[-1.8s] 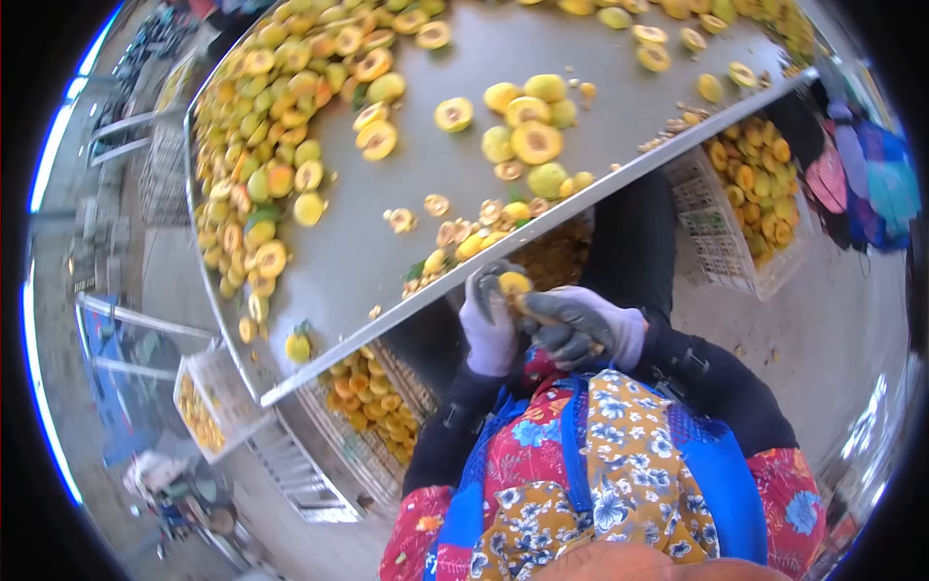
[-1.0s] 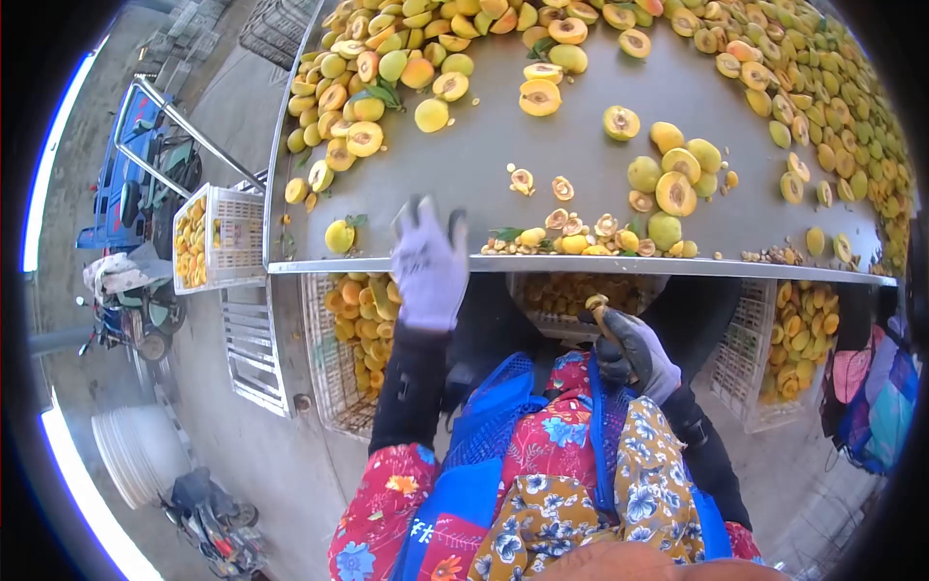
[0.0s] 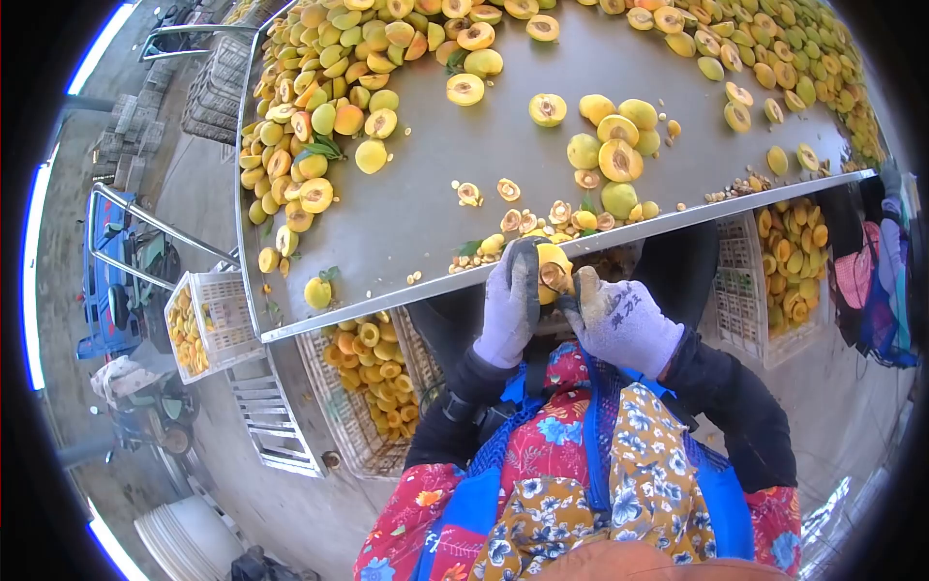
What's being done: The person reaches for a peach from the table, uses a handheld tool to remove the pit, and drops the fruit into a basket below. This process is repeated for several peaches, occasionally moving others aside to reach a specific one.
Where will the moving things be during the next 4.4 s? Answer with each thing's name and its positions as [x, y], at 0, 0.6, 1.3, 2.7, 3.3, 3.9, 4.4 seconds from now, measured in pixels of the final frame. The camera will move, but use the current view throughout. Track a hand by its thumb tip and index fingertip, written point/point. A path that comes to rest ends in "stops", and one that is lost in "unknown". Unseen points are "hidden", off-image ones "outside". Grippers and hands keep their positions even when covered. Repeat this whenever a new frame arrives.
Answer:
wooden-handled pitting tool: [575, 285] [575, 298] [585, 319] [573, 263] [609, 267] [589, 266] [581, 285]
yellow peach half: [550, 270] [555, 278] [572, 287] [548, 298] hidden hidden hidden
yellow peach half: [547, 109] [547, 109] [547, 109] [547, 109] [547, 109] [563, 248] [559, 258]
left hand: [523, 247]/[545, 243] [536, 258]/[543, 252] [555, 271]/[575, 266] [539, 277]/[556, 267] [543, 102]/[506, 84] [537, 213]/[572, 225] [541, 249]/[548, 233]
right hand: [567, 309]/[585, 289] [570, 321]/[582, 303] [585, 302]/[585, 340] [559, 295]/[565, 255] [603, 289]/[616, 268] [580, 283]/[598, 269] [567, 296]/[566, 308]

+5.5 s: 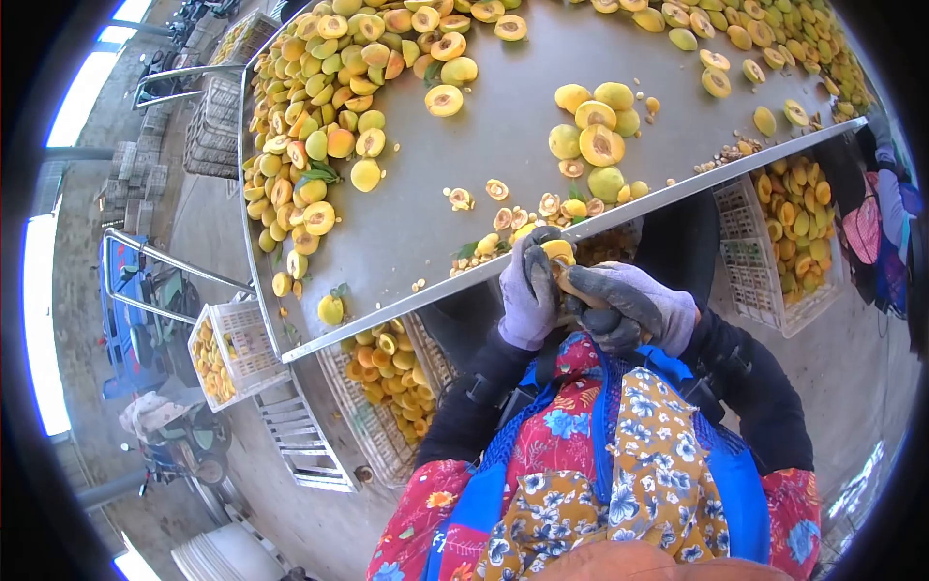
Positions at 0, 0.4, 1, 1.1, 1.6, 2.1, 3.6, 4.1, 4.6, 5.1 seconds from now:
wooden-handled pitting tool: [578, 290] [571, 292] [582, 284] [583, 286] [576, 224] [556, 248] [580, 280] [603, 292] [598, 234] [567, 262]
yellow peach half: [443, 100] [443, 100] [443, 100] [443, 100] [480, 132] [528, 236] [531, 282] hidden hidden hidden
greenish-yellow peach half: [565, 141] [565, 141] [565, 141] [565, 141] [565, 141] [565, 141] [565, 141] [565, 141] [543, 208] [542, 251]
left hand: [535, 249]/[550, 233] [533, 252]/[560, 236] [421, 318]/[402, 306] [381, 292]/[351, 290] [486, 127]/[475, 123] [499, 210]/[529, 211] [513, 267]/[521, 247] [515, 190]/[491, 166] [518, 180]/[555, 181] [530, 237]/[538, 222]
right hand: [577, 267]/[575, 306] [575, 271]/[569, 307] [583, 271]/[580, 301] [581, 277]/[579, 301] [582, 239]/[587, 227] [549, 271]/[567, 251] [585, 297]/[593, 286] [600, 302]/[608, 302] [603, 255]/[611, 235] [563, 295]/[569, 277]

